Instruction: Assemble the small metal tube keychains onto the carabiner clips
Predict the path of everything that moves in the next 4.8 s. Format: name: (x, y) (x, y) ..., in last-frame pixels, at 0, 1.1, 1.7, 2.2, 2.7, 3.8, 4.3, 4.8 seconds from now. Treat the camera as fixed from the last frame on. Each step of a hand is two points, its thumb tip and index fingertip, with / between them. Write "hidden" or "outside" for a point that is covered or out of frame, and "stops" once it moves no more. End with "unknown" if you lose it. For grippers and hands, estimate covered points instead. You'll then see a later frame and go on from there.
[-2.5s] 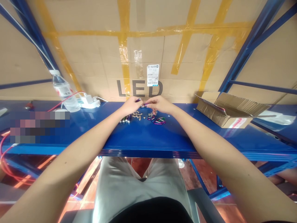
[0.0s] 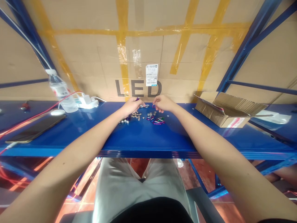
purple metal tube keychain: (137, 100) (139, 100) (139, 103) (142, 106) (142, 105) (146, 106) (147, 103) (116, 109)
left hand: (143, 103)/(145, 106) (148, 103)/(146, 108) (142, 102)/(141, 101) (143, 108)/(144, 106) (143, 109)/(142, 106) (145, 112)/(146, 103) (149, 108)/(149, 97) (117, 112)/(120, 103)
right hand: (155, 106)/(154, 105) (148, 102)/(147, 105) (151, 109)/(150, 112) (145, 107)/(143, 106) (143, 107)/(141, 106) (142, 99)/(146, 100) (144, 95)/(149, 98) (157, 92)/(155, 95)

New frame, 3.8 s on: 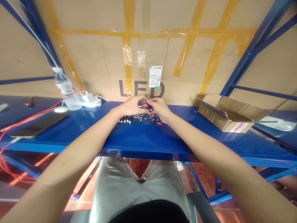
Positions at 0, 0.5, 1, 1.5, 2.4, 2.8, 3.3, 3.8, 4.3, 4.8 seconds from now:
purple metal tube keychain: (148, 107) (150, 104) (119, 109) (118, 118) (120, 119) (120, 119) hidden hidden hidden hidden
black metal tube keychain: hidden hidden (142, 108) (142, 108) (142, 108) (145, 107) (148, 101) (149, 103) (148, 105) (146, 107)
left hand: (147, 112)/(149, 104) (151, 109)/(152, 98) (120, 112)/(123, 103) (117, 122)/(122, 113) (139, 105)/(141, 106) (140, 109)/(141, 108) (144, 101)/(149, 100) (148, 103)/(149, 106) (148, 104)/(148, 108) (150, 104)/(146, 108)
right hand: (144, 100)/(148, 101) (147, 96)/(151, 99) (159, 94)/(158, 96) (158, 96)/(158, 99) (156, 102)/(156, 104) (154, 103)/(155, 104) (149, 106)/(149, 101) (149, 104)/(151, 108) (152, 105)/(153, 110) (153, 104)/(151, 108)

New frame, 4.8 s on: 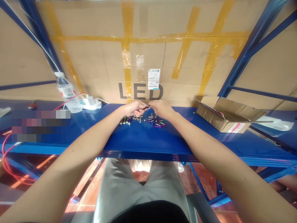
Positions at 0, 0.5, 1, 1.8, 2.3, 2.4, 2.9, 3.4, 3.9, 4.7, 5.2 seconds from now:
black metal tube keychain: (145, 108) (143, 108) (146, 106) (148, 105) (148, 102) (148, 102) (148, 102) (147, 102) (143, 103) (145, 107) (140, 106)
left hand: (148, 106)/(145, 110) (147, 105)/(145, 107) (150, 107)/(147, 107) (151, 105)/(149, 107) (148, 101)/(149, 105) (148, 101)/(148, 105) (149, 102)/(150, 105) (148, 100)/(149, 102) (146, 101)/(147, 101) (152, 104)/(150, 106) (145, 101)/(144, 99)
right hand: (152, 106)/(150, 110) (152, 104)/(148, 106) (151, 106)/(151, 111) (150, 106)/(151, 108) (151, 100)/(153, 99) (150, 100)/(153, 99) (151, 100)/(154, 102) (151, 103)/(152, 103) (153, 116)/(153, 117) (151, 106)/(151, 106) (157, 108)/(157, 108)

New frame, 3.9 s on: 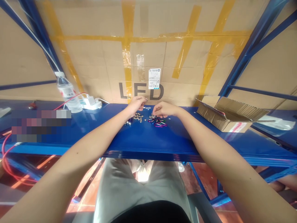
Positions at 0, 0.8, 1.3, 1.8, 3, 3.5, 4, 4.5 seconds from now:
black metal tube keychain: (144, 103) (146, 106) (141, 106) (142, 106) (147, 109) (146, 113) stops
left hand: (147, 101)/(147, 100) (153, 104)/(150, 106) (146, 101)/(144, 99) (145, 102)/(144, 100) (144, 111)/(145, 110) (142, 115)/(144, 114) (142, 116)/(145, 114) (144, 115)/(146, 114)
right hand: (153, 116)/(154, 117) (152, 106)/(152, 106) (158, 108)/(158, 108) (158, 113)/(157, 115) (151, 111)/(149, 111) stops

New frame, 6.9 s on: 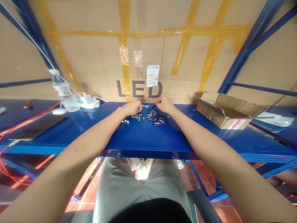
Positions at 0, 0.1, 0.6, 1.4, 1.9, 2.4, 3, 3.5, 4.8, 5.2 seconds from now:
black metal tube keychain: (155, 106) (156, 106) (157, 108) (156, 109) (158, 109) (157, 110) (158, 105) (146, 104) (106, 114) (110, 117)
left hand: (137, 111)/(140, 114) (136, 111)/(140, 114) (141, 106)/(146, 107) (137, 109)/(141, 110) (152, 110)/(152, 112) (152, 110)/(154, 110) (142, 113)/(144, 114) (146, 108)/(146, 104) (111, 115)/(109, 113) (115, 117)/(112, 115)
right hand: (157, 104)/(155, 106) (159, 105)/(157, 107) (159, 111)/(158, 109) (159, 112)/(157, 110) (158, 111)/(157, 111) (158, 111)/(157, 111) (160, 107)/(156, 106) (148, 108)/(146, 104) (149, 107)/(147, 108) (154, 107)/(153, 108)

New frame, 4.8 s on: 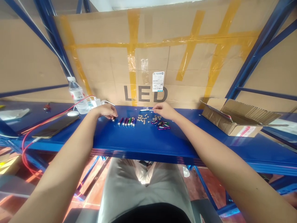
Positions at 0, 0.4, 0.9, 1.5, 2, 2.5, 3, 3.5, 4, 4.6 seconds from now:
silver metal tube keychain: (145, 110) (145, 110) (145, 110) (145, 110) (141, 110) (137, 101) (149, 109) (151, 110) stops
left hand: (118, 118)/(116, 116) (122, 120)/(119, 118) (125, 119)/(122, 118) (125, 117)/(121, 117) (121, 115)/(120, 114) (138, 101)/(140, 98) (148, 110)/(150, 109) (147, 112)/(150, 113) (151, 108)/(150, 114) (154, 110)/(155, 110)
right hand: (154, 111)/(152, 111) (160, 111)/(158, 112) (161, 112)/(159, 114) (161, 112)/(159, 114) (150, 111)/(147, 109) (150, 104)/(148, 105) (155, 110)/(154, 112) (156, 110)/(155, 115) (156, 110)/(156, 115) (154, 109)/(157, 107)

